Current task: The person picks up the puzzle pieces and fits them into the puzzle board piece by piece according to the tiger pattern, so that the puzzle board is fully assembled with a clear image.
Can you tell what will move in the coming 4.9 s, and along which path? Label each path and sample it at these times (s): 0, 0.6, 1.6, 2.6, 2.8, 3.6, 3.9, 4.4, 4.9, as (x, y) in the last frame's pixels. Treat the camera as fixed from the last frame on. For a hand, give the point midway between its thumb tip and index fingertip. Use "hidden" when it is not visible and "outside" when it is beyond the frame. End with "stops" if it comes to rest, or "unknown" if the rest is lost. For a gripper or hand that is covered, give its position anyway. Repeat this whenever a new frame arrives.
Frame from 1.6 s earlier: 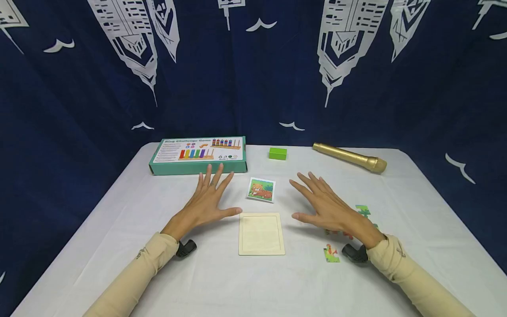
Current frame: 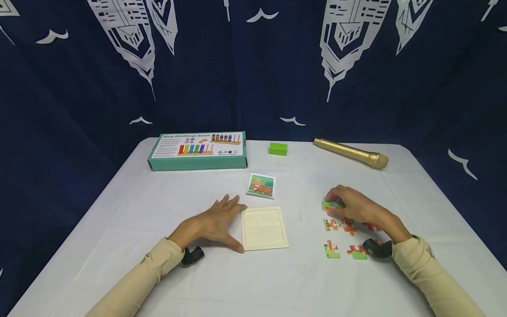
green and orange corner puzzle piece: (328, 206) (317, 201) (272, 204) (252, 215) stops
right hand: (332, 207) (322, 201) (282, 202) (261, 214) (260, 215) (260, 217) (260, 216) (270, 208) (316, 191)

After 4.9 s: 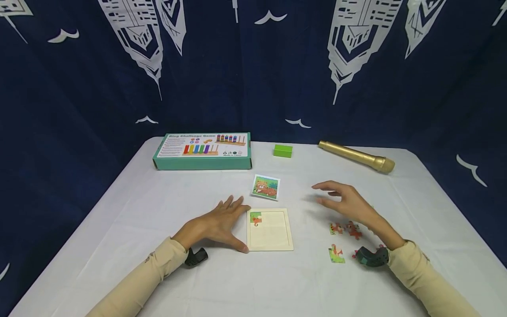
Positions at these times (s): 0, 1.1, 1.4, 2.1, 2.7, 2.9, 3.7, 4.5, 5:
green and orange edge puzzle piece: (349, 211) (349, 211) (349, 211) (349, 210) (348, 204) (350, 198) (347, 194) (324, 189) (305, 192)
right hand: (321, 194) (354, 211) (356, 212) (357, 213) (357, 205) (358, 199) (355, 195) (332, 188) (315, 190)

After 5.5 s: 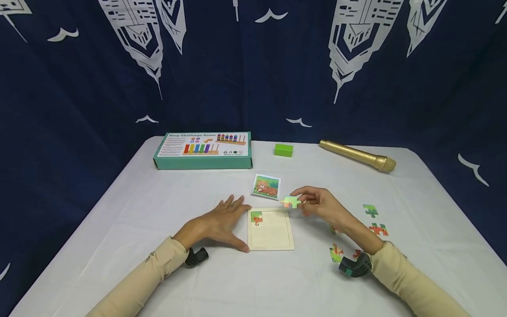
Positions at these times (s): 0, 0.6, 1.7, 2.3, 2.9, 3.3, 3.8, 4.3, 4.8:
green and orange edge puzzle piece: (290, 202) (271, 214) (268, 216) stops
right hand: (301, 201) (283, 213) (279, 215) stops

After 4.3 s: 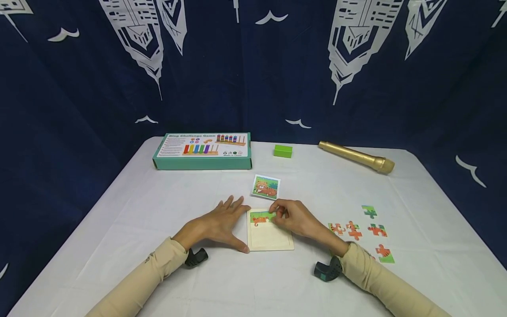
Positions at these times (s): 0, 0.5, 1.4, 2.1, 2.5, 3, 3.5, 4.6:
green and teal corner puzzle piece: (369, 211) (369, 211) (369, 211) (369, 211) (369, 211) (368, 210) (367, 210) (368, 197)
right hand: (278, 218) (277, 217) (319, 198) (378, 203) (378, 210) (377, 210) (374, 211) (374, 197)

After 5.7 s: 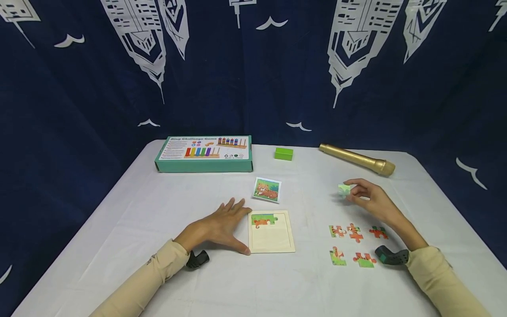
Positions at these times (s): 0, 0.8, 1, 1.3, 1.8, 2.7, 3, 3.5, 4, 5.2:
green and teal corner puzzle piece: (345, 190) (318, 193) (311, 197) (300, 204) (286, 213) (281, 218) stops
right hand: (351, 191) (326, 193) (318, 197) (308, 205) (295, 214) (288, 219) (288, 219) (288, 218) (288, 221) (317, 205)

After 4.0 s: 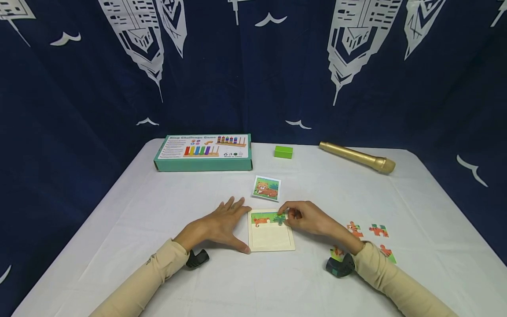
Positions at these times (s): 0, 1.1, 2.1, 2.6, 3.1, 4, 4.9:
tiger face puzzle piece: (338, 229) (338, 229) (338, 229) (337, 228) (338, 220) (334, 207) (288, 207)
right hand: (288, 220) (317, 204) (343, 232) (343, 231) (344, 220) (339, 206) (297, 204)

